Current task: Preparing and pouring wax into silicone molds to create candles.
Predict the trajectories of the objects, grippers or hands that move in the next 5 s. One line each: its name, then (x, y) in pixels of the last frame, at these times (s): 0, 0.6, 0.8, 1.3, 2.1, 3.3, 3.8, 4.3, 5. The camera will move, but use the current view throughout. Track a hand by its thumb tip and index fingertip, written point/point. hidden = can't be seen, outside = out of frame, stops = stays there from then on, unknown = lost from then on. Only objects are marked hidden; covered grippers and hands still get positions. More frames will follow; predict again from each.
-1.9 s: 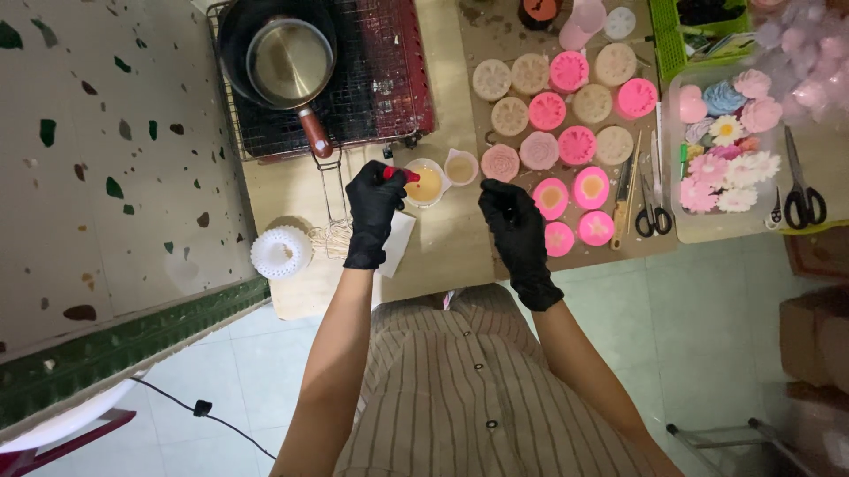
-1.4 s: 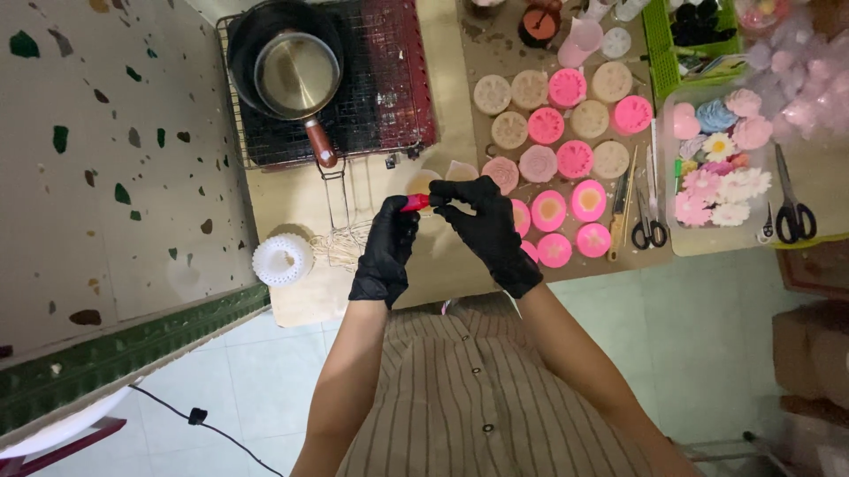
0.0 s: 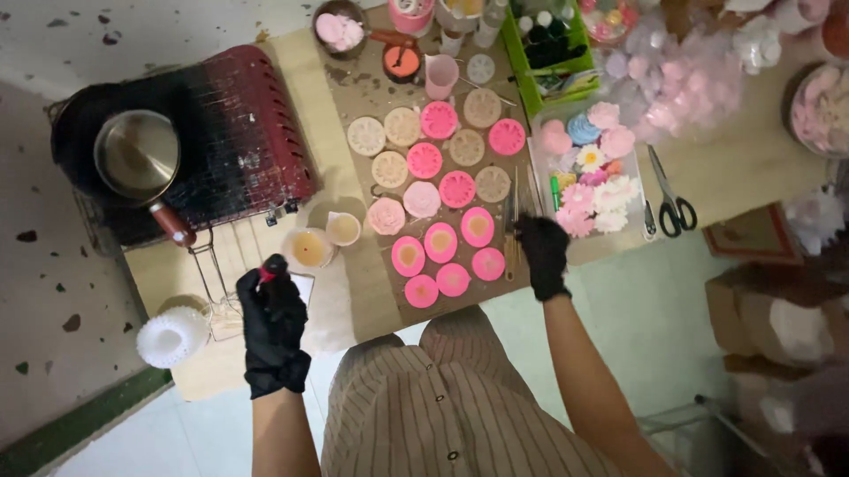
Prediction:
small red dye bottle: (267, 274) hidden hidden hidden hidden (214, 326) (219, 320) (224, 314) (238, 305)
small black bottle cap: (276, 264) hidden hidden hidden hidden (223, 317) (230, 311) (233, 306) (248, 296)
left hand: (255, 270)/(279, 270) (249, 390)/(265, 372) (247, 365)/(267, 347) (251, 352)/(272, 332) (232, 323)/(250, 313) (200, 325)/(226, 317) (205, 318)/(231, 311) (210, 312)/(233, 306) (224, 303)/(248, 296)
right hand: (523, 220)/(521, 223) (512, 93)/(515, 93) (510, 95)/(512, 96) (510, 95)/(511, 86) (536, 80)/(532, 57) (336, 226)/(332, 229) (316, 244)/(319, 242) (314, 248)/(321, 248) (329, 237)/(327, 235)

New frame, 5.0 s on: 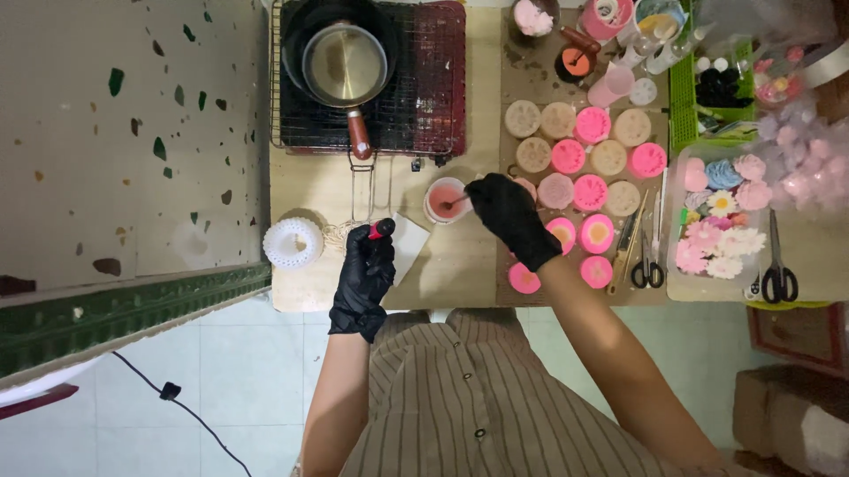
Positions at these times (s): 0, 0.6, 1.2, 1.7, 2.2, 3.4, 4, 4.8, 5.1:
small red dye bottle: (375, 232) (444, 253) (451, 256) (420, 246) (410, 213) (432, 190) (431, 191) (425, 191) (407, 203)
small black bottle cap: (386, 227) (462, 255) (470, 255) hidden hidden hidden hidden hidden hidden
long metal spoon: (462, 199) (466, 187) (466, 187) (466, 187) (466, 187) (506, 206) (508, 206) (508, 207) (480, 200)
left hand: (364, 226)/(385, 227) (438, 254)/(444, 253) (441, 255)/(447, 256) (408, 242)/(414, 249) (395, 210)/(401, 216) (429, 188)/(430, 191) (427, 188)/(428, 191) (417, 187)/(420, 191) (395, 199)/(406, 210)
right hand: (473, 196)/(471, 195) (472, 250)/(466, 258) (472, 261)/(471, 249) (500, 239)/(504, 235) (485, 198)/(499, 183) (532, 216)/(516, 208) (531, 217)/(516, 210) (528, 217)/(516, 210) (488, 214)/(480, 205)

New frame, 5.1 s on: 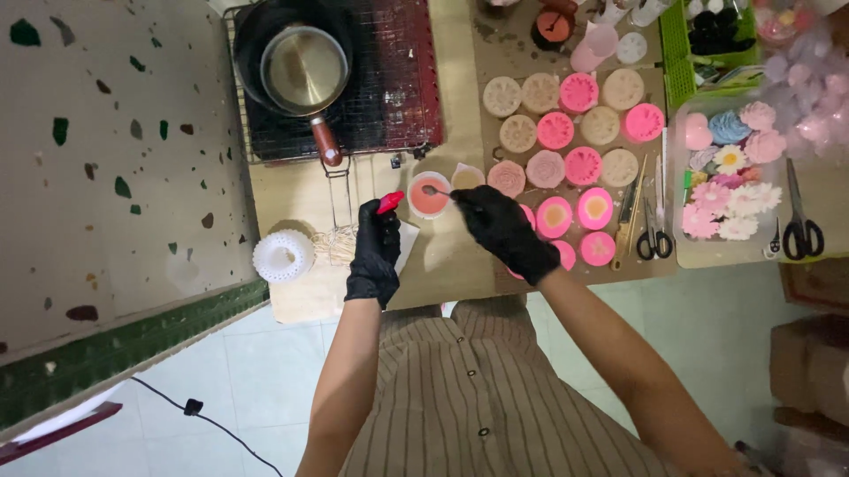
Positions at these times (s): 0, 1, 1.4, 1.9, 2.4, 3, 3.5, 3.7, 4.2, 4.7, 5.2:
small red dye bottle: (389, 203) (384, 218) (384, 215) (379, 219) (361, 217) (365, 218) (369, 219) (375, 218) (372, 202) (390, 193) (409, 188)
long metal spoon: (452, 195) hidden hidden hidden (458, 193) hidden hidden hidden (455, 224) (480, 208) (481, 209)
left hand: (375, 199)/(388, 210) (370, 217)/(385, 221) (372, 216)/(386, 221) (367, 218)/(382, 223) (350, 217)/(368, 220) (354, 218)/(372, 220) (358, 217)/(375, 219) (361, 215)/(377, 220) (358, 200)/(371, 210) (373, 189)/(382, 198) (393, 184)/(398, 186)
right hand: (466, 207)/(458, 198) (434, 196)/(439, 193) (434, 203)/(438, 200) (439, 213)/(436, 208) (490, 219)/(470, 198) (438, 208)/(436, 203) (435, 209)/(437, 203) (436, 210)/(440, 205) (472, 250)/(456, 234) (510, 240)/(494, 217) (519, 213)/(502, 206)

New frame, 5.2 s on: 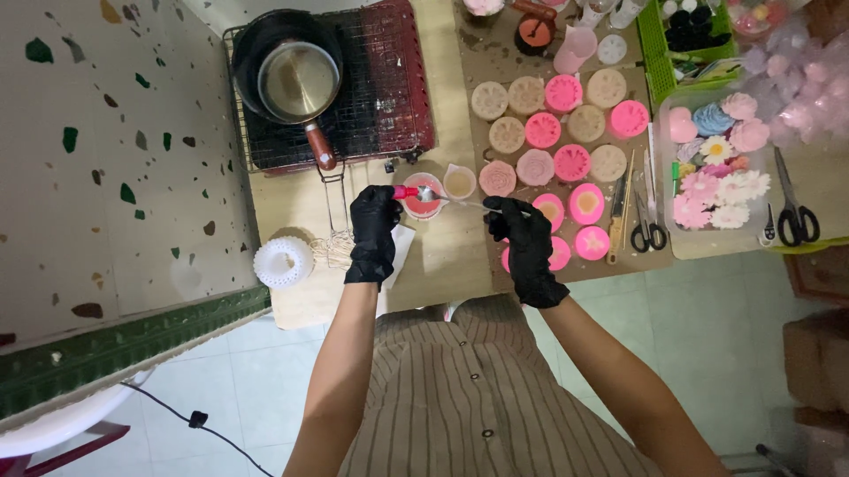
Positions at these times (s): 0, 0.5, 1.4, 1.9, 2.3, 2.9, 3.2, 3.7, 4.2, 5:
small red dye bottle: (403, 192) (404, 193) (381, 223) (377, 225) (379, 223) (368, 223) (369, 224) (370, 223) (371, 253) (387, 210)
long metal spoon: (471, 204) (473, 205) hidden hidden hidden (447, 193) (444, 195) (439, 199) (434, 203) (469, 207)
left hand: (388, 189)/(393, 191) (387, 189)/(394, 191) (368, 220)/(384, 226) (364, 225)/(380, 228) (366, 222)/(381, 225) (357, 222)/(373, 227) (357, 223)/(374, 228) (359, 222)/(374, 226) (359, 250)/(377, 251) (370, 207)/(380, 216)
right hand: (509, 208)/(493, 203) (511, 212)/(496, 203) (432, 213)/(430, 208) (427, 206)/(425, 202) (426, 206)/(432, 203) (464, 200)/(452, 193) (424, 209)/(424, 202) (423, 206)/(431, 202) (450, 216)/(439, 207) (502, 232)/(488, 218)

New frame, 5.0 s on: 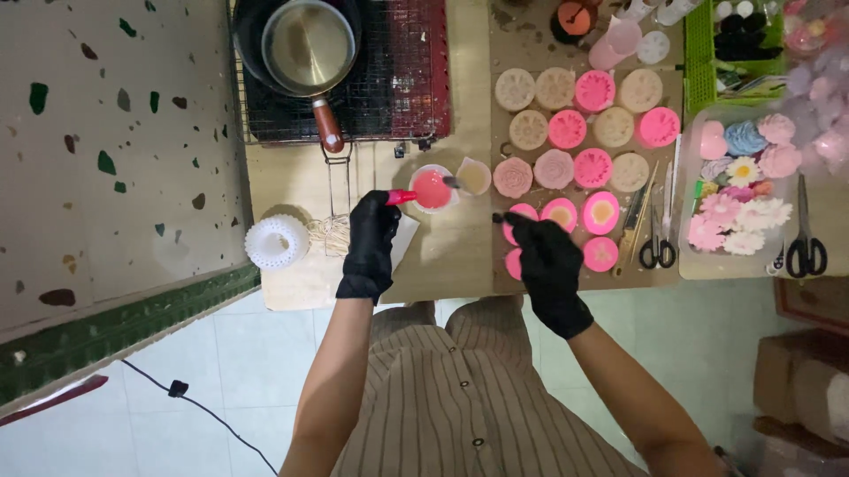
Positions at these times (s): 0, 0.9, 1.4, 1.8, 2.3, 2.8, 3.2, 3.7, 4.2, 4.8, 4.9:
small red dye bottle: (398, 197) (415, 185) (392, 190) (413, 188) (417, 185) (418, 184) (415, 185) (387, 190) (386, 200) stops
long metal spoon: (488, 207) (492, 204) (490, 197) (494, 198) (498, 199) (498, 199) (496, 199) (451, 196) hidden hidden hidden
left hand: (381, 193)/(390, 203) (400, 179)/(404, 184) (379, 185)/(391, 201) (395, 183)/(404, 186) (400, 180)/(408, 183) (400, 180)/(410, 182) (399, 177)/(406, 183) (372, 184)/(389, 193) (370, 192)/(388, 205) stops
right hand: (519, 238)/(507, 220) (537, 213)/(519, 204) (529, 202)/(515, 197) (537, 201)/(520, 195) (543, 203)/(524, 197) (543, 207)/(527, 197) (541, 207)/(526, 198) (460, 206)/(460, 203) (440, 194)/(447, 192) (433, 204)/(436, 201) (434, 192)/(437, 187)

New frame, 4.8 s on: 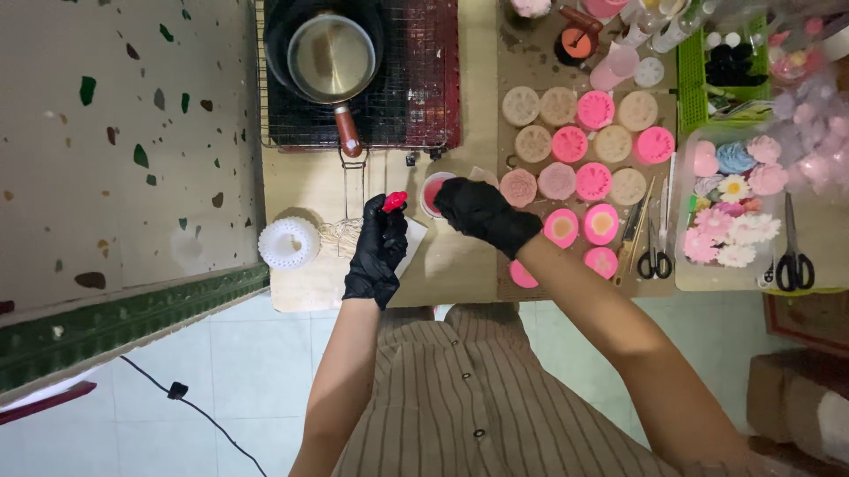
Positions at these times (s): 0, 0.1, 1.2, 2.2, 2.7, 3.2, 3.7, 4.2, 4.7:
small red dye bottle: (394, 201) (394, 201) (383, 205) (372, 202) (367, 195) (381, 183) (415, 178) (429, 178) (431, 176)
long metal spoon: hidden hidden hidden (471, 190) (471, 235) (477, 233) (504, 209) (507, 202) (509, 203)
left hand: (381, 196)/(400, 207) (380, 196)/(399, 205) (371, 199)/(390, 210) (361, 198)/(380, 205) (355, 191)/(375, 197) (366, 179)/(382, 190) (397, 172)/(406, 177) (415, 172)/(423, 173) (417, 170)/(423, 173)
right hand: (443, 209)/(446, 206) (445, 197)/(447, 193) (447, 193)/(455, 190) (486, 208)/(475, 198) (493, 271)/(473, 254) (497, 270)/(481, 245) (539, 223)/(523, 213) (545, 212)/(528, 204) (550, 213)/(534, 206)

